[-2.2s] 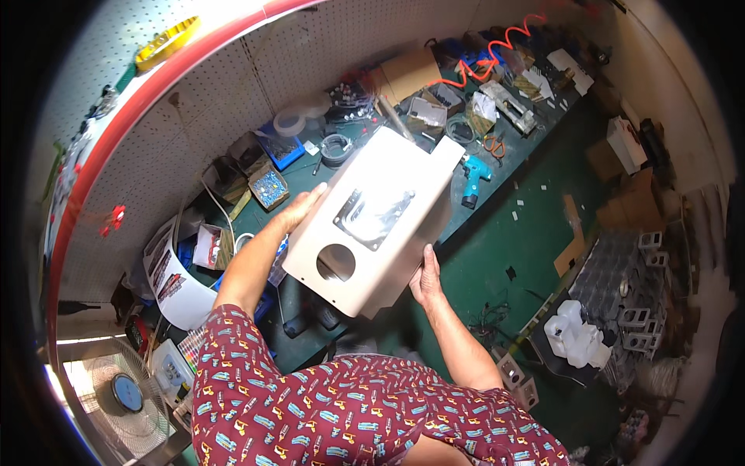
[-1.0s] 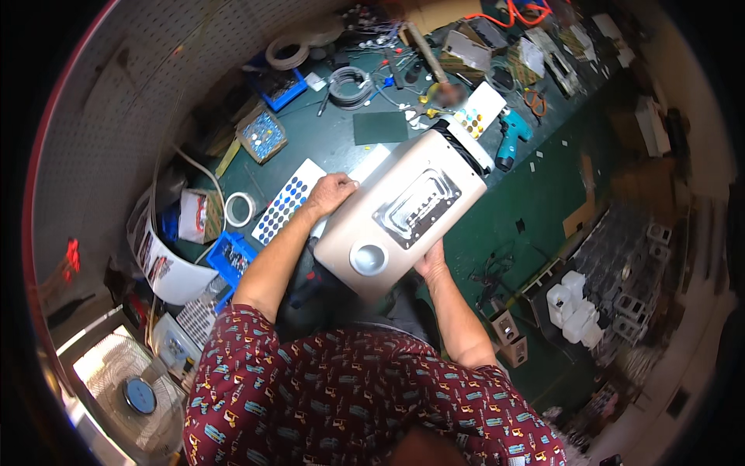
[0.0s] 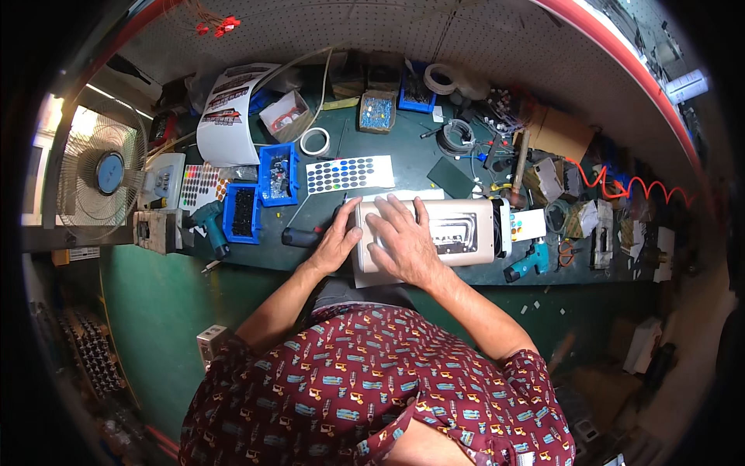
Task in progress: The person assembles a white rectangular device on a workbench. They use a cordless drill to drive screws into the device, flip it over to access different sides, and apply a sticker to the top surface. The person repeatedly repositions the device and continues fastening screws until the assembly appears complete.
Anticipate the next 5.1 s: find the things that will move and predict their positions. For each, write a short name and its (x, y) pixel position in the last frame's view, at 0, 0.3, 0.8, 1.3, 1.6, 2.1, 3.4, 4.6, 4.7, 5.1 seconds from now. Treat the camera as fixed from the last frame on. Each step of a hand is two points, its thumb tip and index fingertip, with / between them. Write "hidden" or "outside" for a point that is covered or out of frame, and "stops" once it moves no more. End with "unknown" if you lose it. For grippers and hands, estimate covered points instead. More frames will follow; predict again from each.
dark blue cordless drill: (303, 238) (303, 238) (303, 238) (303, 238) (303, 238) (319, 238) (291, 243) (262, 207) (262, 207) (259, 198)
left hand: (360, 229)/(358, 199) (366, 231)/(363, 201) (366, 231)/(364, 199) (373, 235)/(366, 203) (363, 238)/(358, 208) (320, 251)/(326, 233) (312, 263)/(310, 251) (272, 232)/(280, 215) (268, 233)/(275, 214) (264, 226)/(270, 209)
right hand: (375, 247)/(374, 216) (383, 245)/(378, 216) (383, 244)/(378, 215) (381, 247)/(380, 219) (390, 179)/(390, 169) (380, 123)/(380, 119) (395, 197)/(401, 187) (357, 247)/(360, 239) (360, 247)/(366, 238) (358, 246)/(362, 225)

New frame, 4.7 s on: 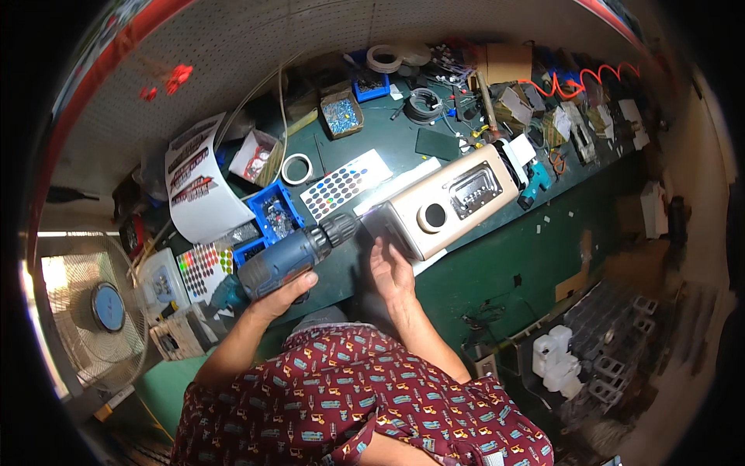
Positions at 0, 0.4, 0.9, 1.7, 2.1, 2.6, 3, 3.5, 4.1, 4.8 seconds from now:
dark blue cordless drill: (291, 256) (284, 249) (301, 228) (312, 221) (363, 202) (388, 193) (393, 187) (408, 168) (361, 188) (358, 187)
left hand: (312, 278)/(306, 256) (303, 273)/(298, 254) (315, 256)/(312, 233) (320, 251)/(317, 231) (356, 233)/(353, 208) (371, 226)/(376, 198) (375, 223)/(385, 196) (384, 214)/(409, 192) (333, 210)/(333, 186) (350, 227)/(362, 197)
right hand: (390, 245)/(390, 235) (394, 244)/(384, 224) (391, 246)/(386, 226) (385, 247)/(383, 230) (384, 247)/(381, 229) (384, 245)/(375, 224) (383, 242)/(375, 223) (385, 246)/(379, 224) stops

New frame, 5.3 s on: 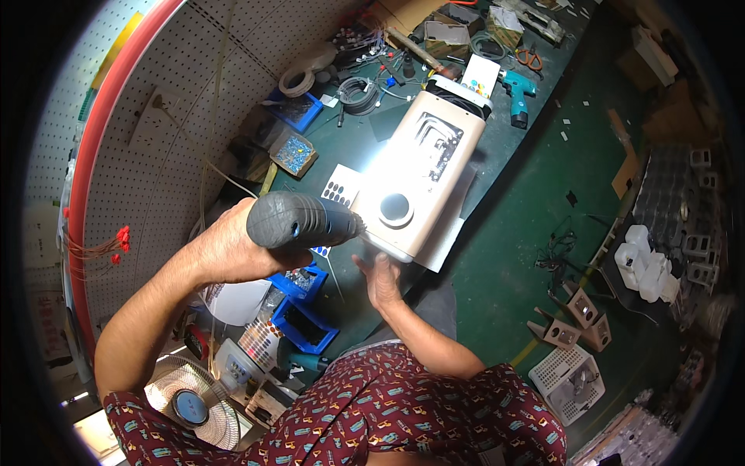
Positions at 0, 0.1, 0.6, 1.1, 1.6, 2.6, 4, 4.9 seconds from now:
dark blue cordless drill: (298, 223) (300, 219) (308, 219) (309, 221) (308, 222) (298, 221) (270, 291) (272, 303)
left hand: (299, 266)/(311, 232) (301, 264)/(314, 230) (306, 261)/(313, 230) (303, 262)/(310, 232) (302, 262)/(310, 230) (304, 266)/(314, 231) (290, 317)/(284, 286) (292, 322)/(286, 297)
right hand: (383, 256)/(377, 234) (383, 256)/(376, 235) (381, 255)/(375, 235) (379, 256)/(373, 234) (379, 255)/(373, 234) (378, 254)/(374, 234) (383, 228)/(371, 215) (352, 223)/(349, 215)

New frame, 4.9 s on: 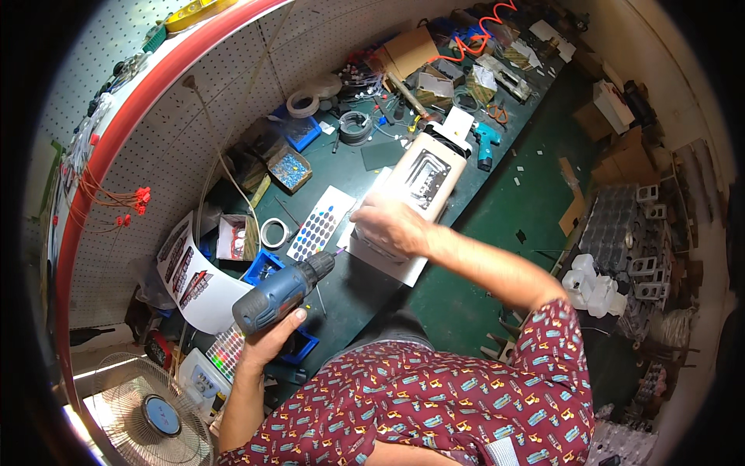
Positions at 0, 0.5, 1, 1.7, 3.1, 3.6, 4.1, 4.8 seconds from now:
dark blue cordless drill: (279, 296) (282, 303) (295, 314) (289, 315) (302, 264) (306, 268) (309, 268) (338, 255)
left hand: (301, 314)/(291, 292) (303, 326)/(298, 307) (312, 336)/(305, 316) (309, 331)/(304, 313) (318, 294)/(312, 274) (323, 300)/(317, 277) (324, 301)/(320, 277) (348, 285)/(345, 264)
right hand: (363, 228)/(359, 222) (369, 257)/(362, 256) (371, 265)/(366, 270) (363, 269)/(353, 269) (410, 272)/(370, 242) (415, 260)/(374, 242) (411, 267)/(370, 247) (407, 264)/(369, 247)

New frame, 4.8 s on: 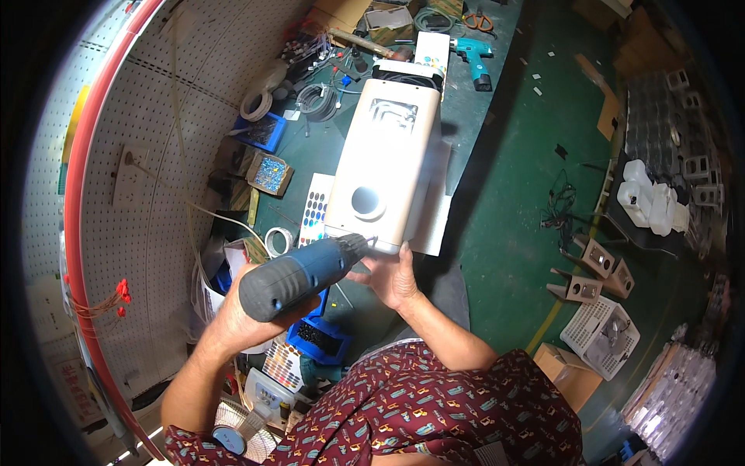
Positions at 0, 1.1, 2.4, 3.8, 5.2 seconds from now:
dark blue cordless drill: (297, 276) (287, 255) (371, 357) (369, 341) (308, 288)
left hand: (316, 307)/(309, 282) (309, 298)/(308, 261) (394, 342)/(378, 340) (400, 337)/(383, 327) (336, 300)/(319, 292)
right hand: (408, 242)/(367, 230) (412, 240)/(370, 235) (277, 176)/(274, 178) (352, 221)/(352, 231) (338, 216)/(333, 226)

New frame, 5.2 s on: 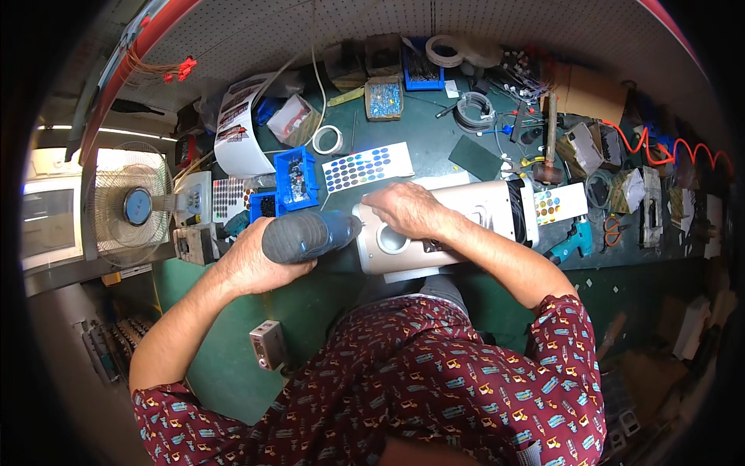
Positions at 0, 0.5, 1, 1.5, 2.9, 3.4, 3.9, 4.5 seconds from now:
dark blue cordless drill: (307, 235) (305, 238) (300, 274) (296, 303) (420, 274) (427, 250) (409, 149) (401, 169)
left hand: (312, 266)/(309, 243) (318, 271)/(319, 245) (313, 302)/(308, 274) (318, 316)/(311, 305) (435, 304)/(432, 278) (441, 271)/(445, 239) (400, 163)/(403, 133) (380, 177)/(392, 155)
right hand: (379, 208)/(368, 204) (376, 212)/(369, 207) (393, 111)/(395, 111) (392, 100)/(390, 95) (538, 240)/(526, 239) (547, 194)/(530, 191) (509, 232)/(536, 197) (498, 241)/(523, 206)

